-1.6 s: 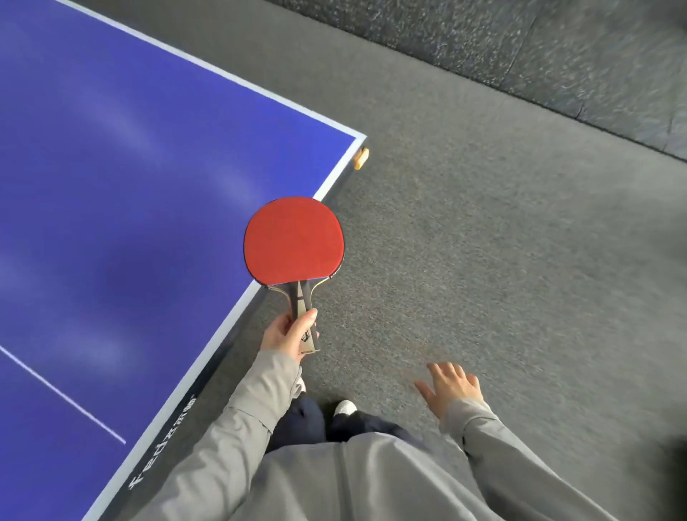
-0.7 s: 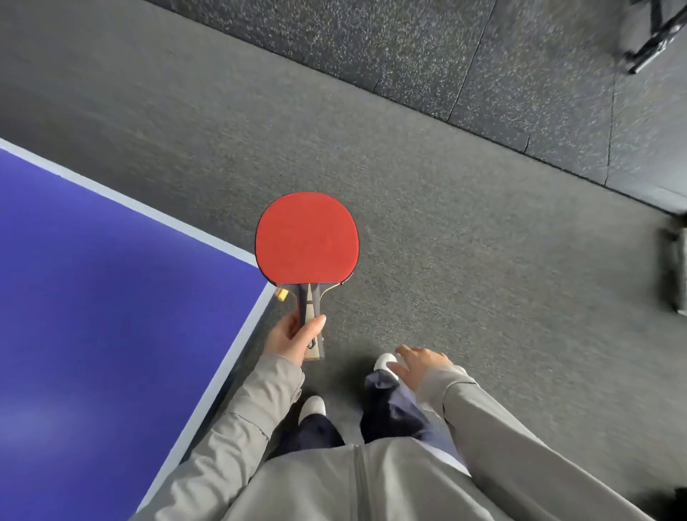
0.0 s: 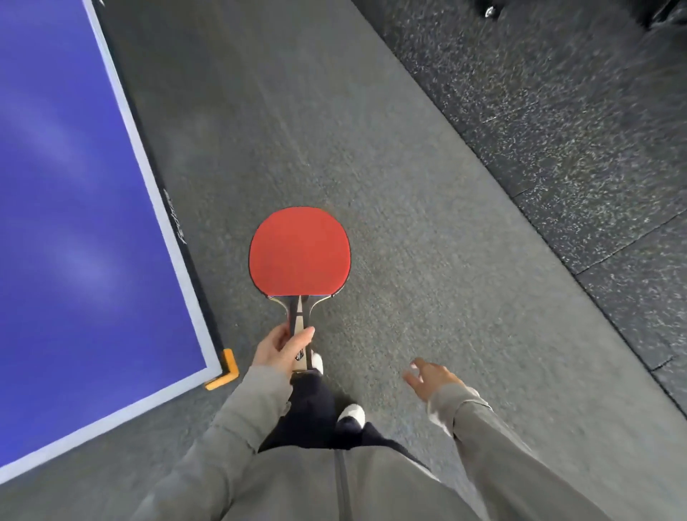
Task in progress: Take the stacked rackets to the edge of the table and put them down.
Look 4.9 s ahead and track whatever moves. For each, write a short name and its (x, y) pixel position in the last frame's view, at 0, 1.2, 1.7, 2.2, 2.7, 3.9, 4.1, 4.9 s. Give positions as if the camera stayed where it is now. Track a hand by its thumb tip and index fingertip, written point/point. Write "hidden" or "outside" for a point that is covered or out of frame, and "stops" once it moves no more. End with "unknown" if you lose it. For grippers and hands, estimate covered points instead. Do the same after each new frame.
stacked red table tennis rackets: (299, 267) (259, 19) outside outside outside outside outside outside
left hand: (312, 328)/(311, 329) (292, 31)/(288, 42) outside outside outside outside outside outside
right hand: (404, 373)/(411, 366) (348, 75)/(349, 77) (313, 23)/(316, 30) outside outside outside outside outside

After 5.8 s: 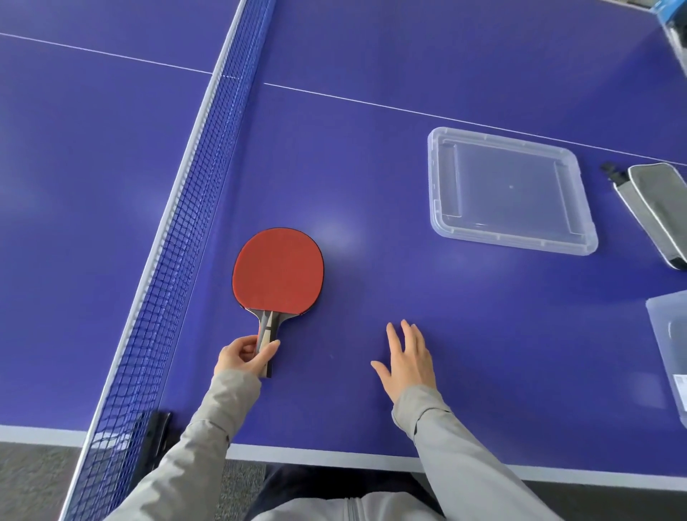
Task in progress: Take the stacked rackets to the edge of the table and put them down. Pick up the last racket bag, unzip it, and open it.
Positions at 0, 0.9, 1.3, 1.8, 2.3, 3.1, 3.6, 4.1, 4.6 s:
gray zippered racket bag with white piping: (661, 212) (661, 212) (661, 212) (661, 212) (661, 212) (661, 212) (661, 212) (665, 212) outside
left hand: (276, 342)/(265, 340) (310, 366)/(278, 338) (431, 379)/(422, 321) (645, 423)/(619, 356) outside outside outside outside outside
right hand: (373, 355)/(391, 320) (391, 364)/(410, 330) (487, 395)/(514, 364) outside outside outside outside outside outside

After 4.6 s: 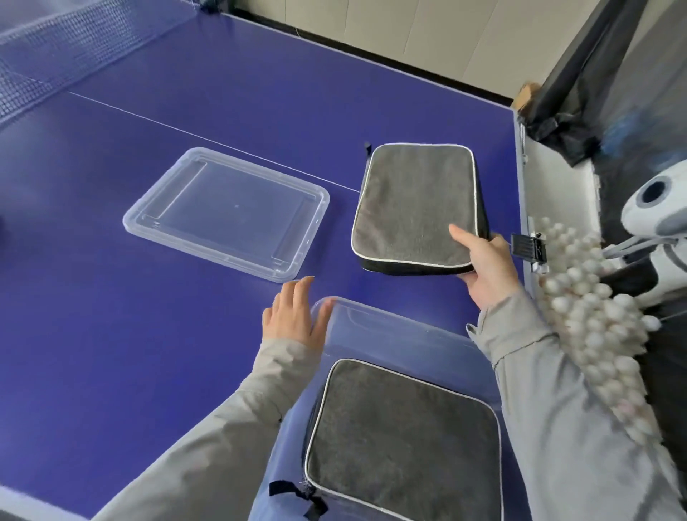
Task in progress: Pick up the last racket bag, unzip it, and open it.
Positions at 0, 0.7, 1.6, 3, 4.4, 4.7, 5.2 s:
gray zippered racket bag with white piping: (418, 207) outside outside outside outside outside outside
left hand: (327, 296)/(309, 275) outside outside outside outside outside outside
right hand: (446, 226)/(461, 228) outside/(1, 401) outside outside outside outside outside

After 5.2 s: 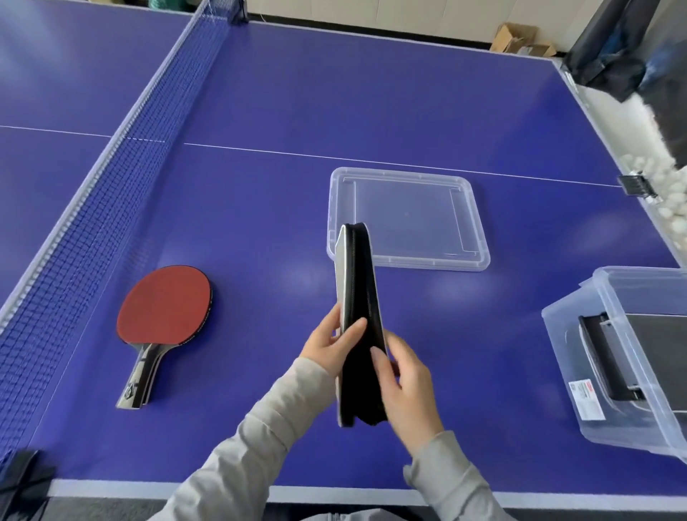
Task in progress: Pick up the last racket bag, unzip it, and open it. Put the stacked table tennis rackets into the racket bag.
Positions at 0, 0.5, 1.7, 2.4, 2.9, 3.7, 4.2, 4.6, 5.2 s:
stacked red table tennis rackets: (161, 320) (161, 320) (161, 320) (162, 321) (167, 318) (385, 324) (385, 329) stops
gray zippered racket bag with white piping: (360, 323) (338, 343) (336, 348) stops
left hand: (364, 323)/(365, 308) (249, 351)/(244, 329) (281, 367)/(273, 335) (158, 370)/(140, 370) (159, 369)/(151, 378) (385, 373)/(373, 373) (396, 378)/(379, 380) (388, 362)/(360, 362) (370, 342)/(348, 322)
right hand: (373, 347)/(364, 330) (435, 359)/(430, 362) (373, 369)/(384, 336) (406, 397)/(421, 369) (410, 402)/(425, 374) (450, 385)/(461, 357) (450, 392)/(463, 360) (435, 376)/(441, 358) (423, 342)/(428, 323)

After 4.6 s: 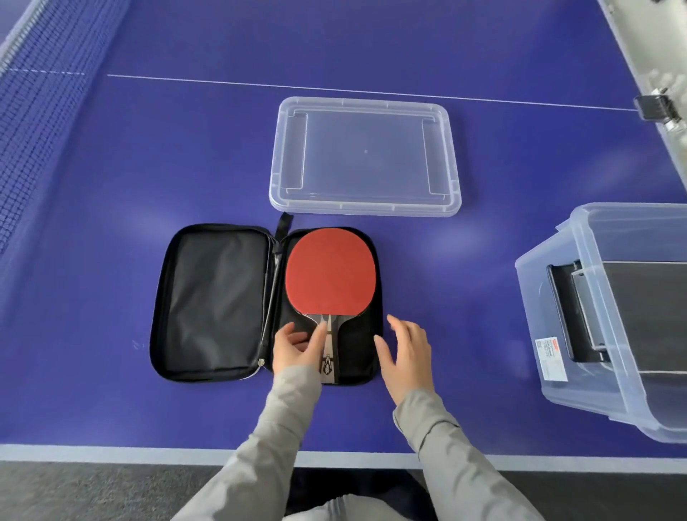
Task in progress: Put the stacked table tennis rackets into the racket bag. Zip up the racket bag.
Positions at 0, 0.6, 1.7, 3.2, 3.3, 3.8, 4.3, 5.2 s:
gray zippered racket bag with white piping: (268, 304) (268, 304) (266, 295) (343, 308) (345, 309) (352, 297) (336, 274) (327, 259)
left hand: (323, 321)/(297, 321) (304, 300)/(284, 278) (189, 362)/(172, 320) (321, 303)/(302, 299) (324, 303)/(304, 294) (333, 298)/(306, 292) (330, 281)/(299, 288) (310, 275)/(282, 272)
right hand: (378, 336)/(388, 316) (368, 298)/(378, 277) (381, 338)/(386, 324) (391, 313)/(394, 301) (394, 312)/(398, 301) (387, 362)/(400, 355) (358, 369)/(365, 374) (427, 331)/(434, 341)

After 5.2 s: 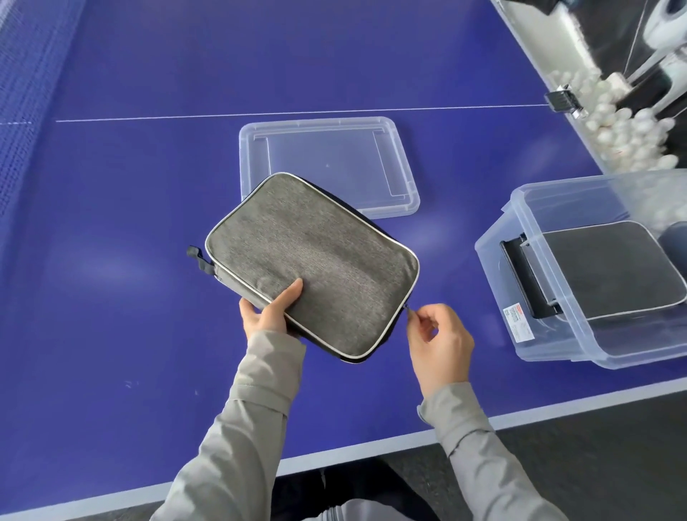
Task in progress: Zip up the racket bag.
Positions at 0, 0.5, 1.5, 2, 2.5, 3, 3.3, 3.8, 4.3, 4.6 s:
gray zippered racket bag with white piping: (311, 265) (290, 279) (306, 281) (292, 297) (280, 305) (270, 297) (244, 253) (248, 236) (274, 253) (278, 270)
left hand: (300, 281)/(273, 283) (276, 301)/(254, 283) (269, 307)/(252, 246) (263, 320)/(260, 252) (267, 312)/(277, 247) (259, 306)/(247, 252) (221, 270)/(193, 255) (236, 282)/(213, 257) (113, 244)/(122, 210) (175, 281)/(166, 229)
right hand: (411, 314)/(419, 321) (406, 272)/(412, 275) (383, 248)/(388, 246) (402, 214)/(410, 208) (349, 208)/(353, 205) (322, 222)/(329, 190) (318, 293)/(346, 270) (327, 275)/(339, 254) (369, 266)/(371, 246) (370, 273)/(376, 251)

